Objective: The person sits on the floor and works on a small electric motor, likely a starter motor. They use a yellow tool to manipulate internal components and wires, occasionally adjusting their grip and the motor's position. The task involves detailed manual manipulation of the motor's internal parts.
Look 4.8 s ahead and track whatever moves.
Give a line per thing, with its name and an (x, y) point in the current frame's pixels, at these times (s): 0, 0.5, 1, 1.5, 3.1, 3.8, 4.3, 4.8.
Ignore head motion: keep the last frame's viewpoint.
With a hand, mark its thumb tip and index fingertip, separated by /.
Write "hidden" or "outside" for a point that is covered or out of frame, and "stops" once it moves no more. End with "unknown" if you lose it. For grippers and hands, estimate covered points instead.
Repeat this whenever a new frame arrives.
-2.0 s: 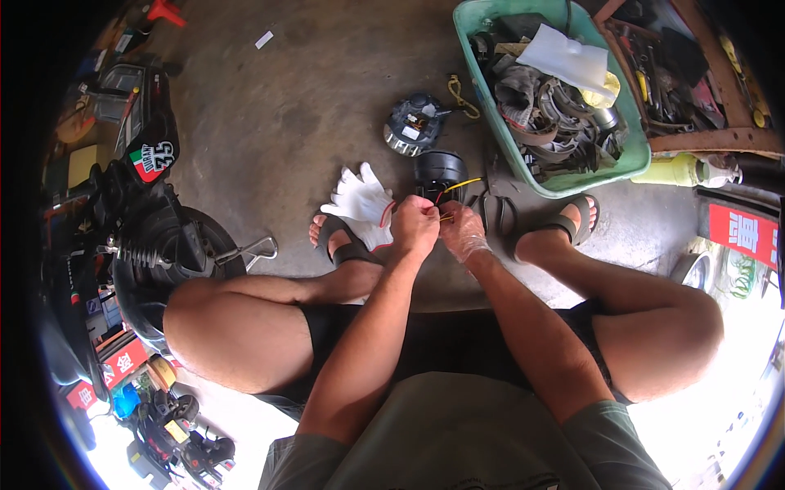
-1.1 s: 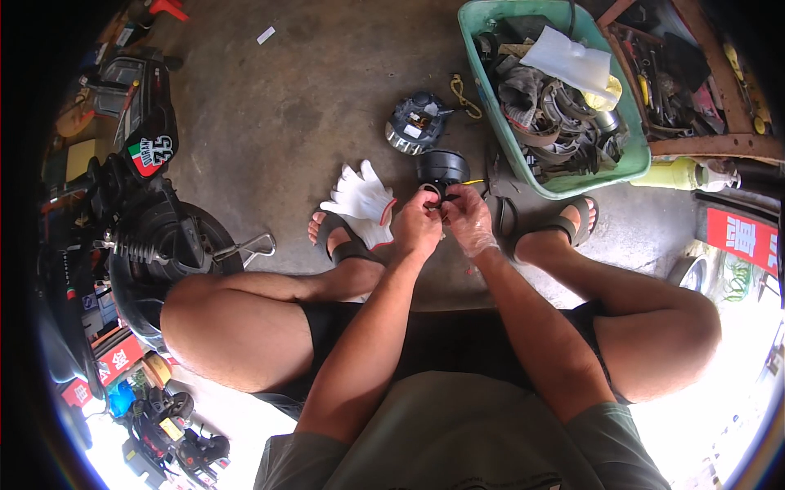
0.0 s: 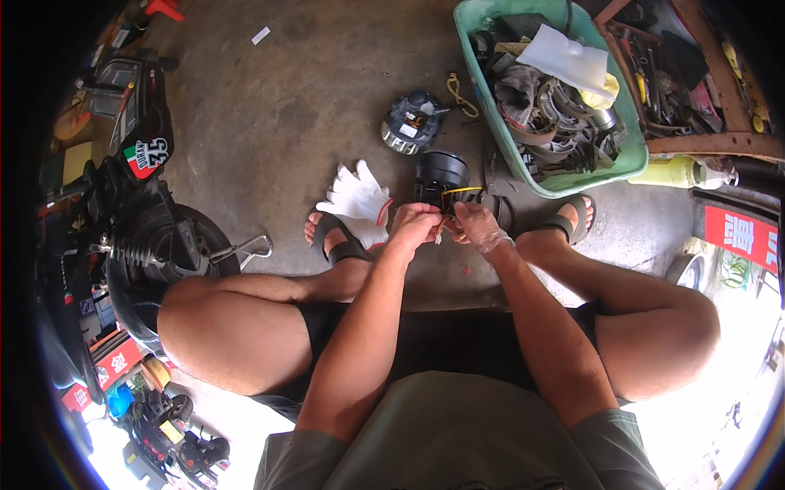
roll of black electrical tape: hidden hidden hidden hidden hidden (422, 199) (448, 194) (464, 194)
left hand: (440, 212)/(440, 212) (444, 207)/(445, 215) (451, 215)/(448, 216) (445, 211)/(439, 211) (433, 214)/(432, 214) (433, 209)/(424, 200) (446, 207)/(442, 200) (455, 208)/(460, 204)
right hand: (456, 204)/(454, 220) (455, 226)/(459, 216) (457, 209)/(460, 212) (452, 226)/(460, 220) (446, 225)/(451, 220) (447, 216)/(444, 205) (445, 200)/(446, 190) (459, 195)/(466, 198)

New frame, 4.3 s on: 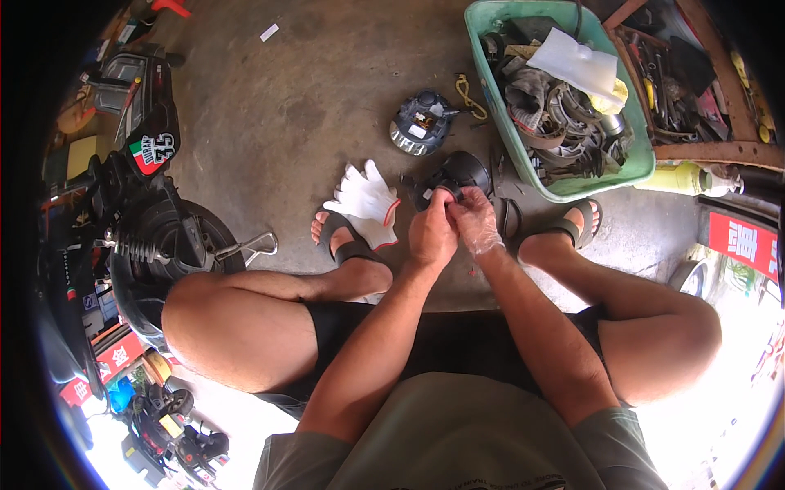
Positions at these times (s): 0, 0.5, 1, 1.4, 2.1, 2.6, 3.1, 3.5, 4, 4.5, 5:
roll of black electrical tape: (455, 196) (471, 196) (475, 205) (477, 211) (479, 210) (478, 214) (479, 218) (477, 217) (475, 217) (476, 219) hidden
left hand: (453, 209)/(449, 202) (462, 210)/(467, 206) (458, 208)/(462, 204) (463, 199)/(466, 206) (465, 197)/(468, 209) (463, 202)/(463, 210) (462, 202)/(460, 209) (464, 204)/(459, 208) (459, 206)/(454, 208) (465, 211)/(460, 221) (461, 210)/(453, 213)
right hand: (451, 202)/(453, 192) (466, 197)/(473, 200) (475, 206)/(478, 202) (479, 207)/(478, 203) (476, 204)/(479, 201) (476, 210)/(483, 206) (482, 215)/(487, 215) (478, 216)/(481, 215) (475, 217)/(479, 220) (472, 220)/(480, 214) (468, 232)/(472, 230)

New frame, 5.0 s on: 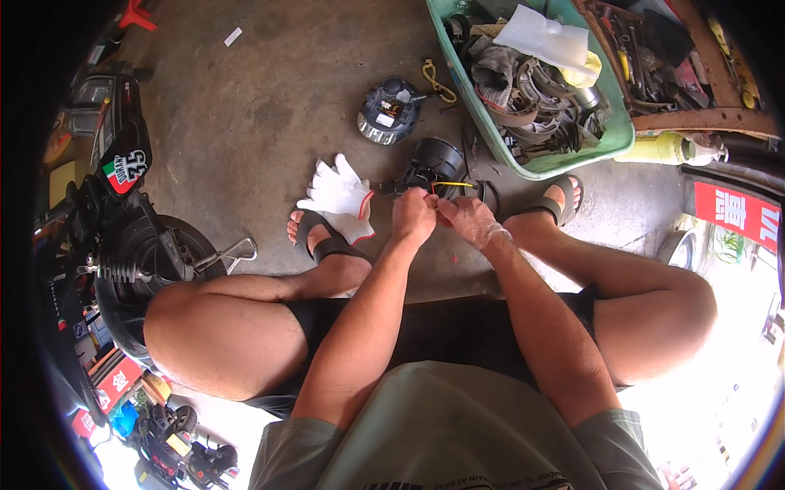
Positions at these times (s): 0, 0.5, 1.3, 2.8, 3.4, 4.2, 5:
left hand: (437, 196)/(429, 200) (440, 200)/(438, 210) (434, 206)/(430, 205) (432, 219)/(432, 209) (436, 211)/(441, 209) (441, 208)/(431, 200) (435, 184)/(439, 196)
right hand: (446, 218)/(451, 216) (449, 207)/(450, 208) (448, 223)/(450, 216) (444, 199)/(440, 208) (441, 208)/(447, 211) (452, 198)/(454, 195) (457, 183)/(444, 189)

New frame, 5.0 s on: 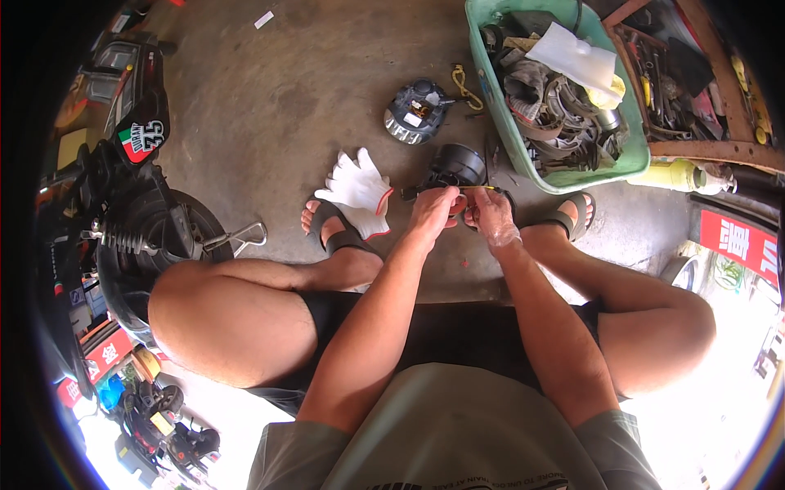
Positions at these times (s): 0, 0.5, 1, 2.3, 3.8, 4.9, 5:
roll of black electrical tape: (467, 209) (474, 197) (484, 198) (489, 197) (490, 197) (474, 206) (479, 201)
left hand: (456, 188)/(458, 200) (449, 186)/(459, 196) (466, 190)/(469, 197) (469, 197)/(470, 198) stops
right hand: (476, 189)/(462, 194) (475, 195)/(473, 190) (478, 201)/(477, 192) (484, 201)/(482, 202) (487, 202)/(483, 206) (487, 204)/(482, 194) (480, 205)/(481, 197)

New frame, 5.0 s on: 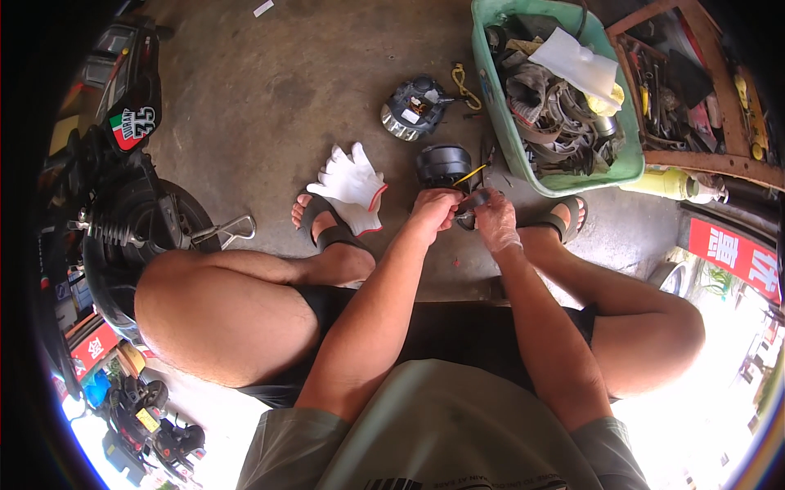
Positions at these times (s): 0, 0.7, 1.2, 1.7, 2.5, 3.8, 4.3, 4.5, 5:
right hand: (475, 204)/(476, 197) (473, 205)/(476, 193) (470, 211)/(474, 205) (473, 207)/(470, 209) (467, 214)/(466, 213) (485, 214)/(499, 200) (484, 214)/(499, 192) (482, 211)/(494, 187) (485, 209)/(483, 187)

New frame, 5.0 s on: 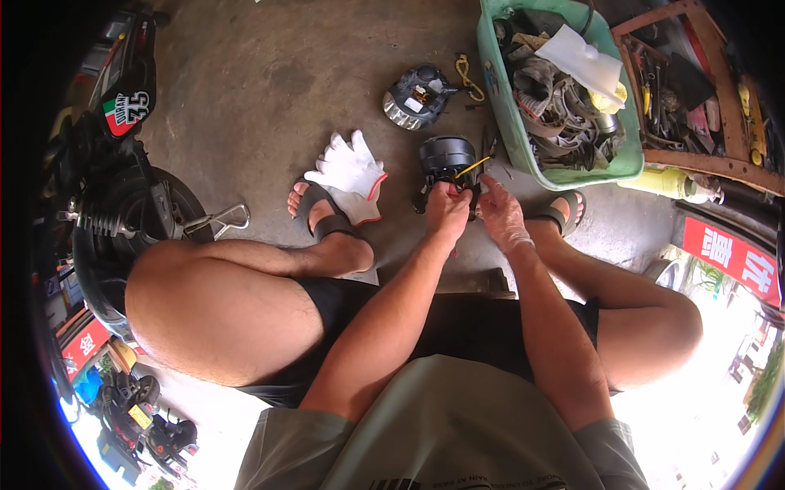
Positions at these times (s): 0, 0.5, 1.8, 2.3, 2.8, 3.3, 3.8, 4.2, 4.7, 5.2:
roll of black electrical tape: (476, 196) (480, 206) (505, 200) (501, 195) (501, 195) hidden hidden hidden hidden hidden
right hand: (486, 201)/(483, 178) (494, 192)/(490, 187) (510, 197)/(511, 197) (471, 202)/(472, 205) (473, 197)/(475, 203) (472, 198)/(478, 200) (474, 196)/(480, 200) (473, 199)/(476, 200) (473, 198)/(475, 198) (476, 193)/(477, 189)

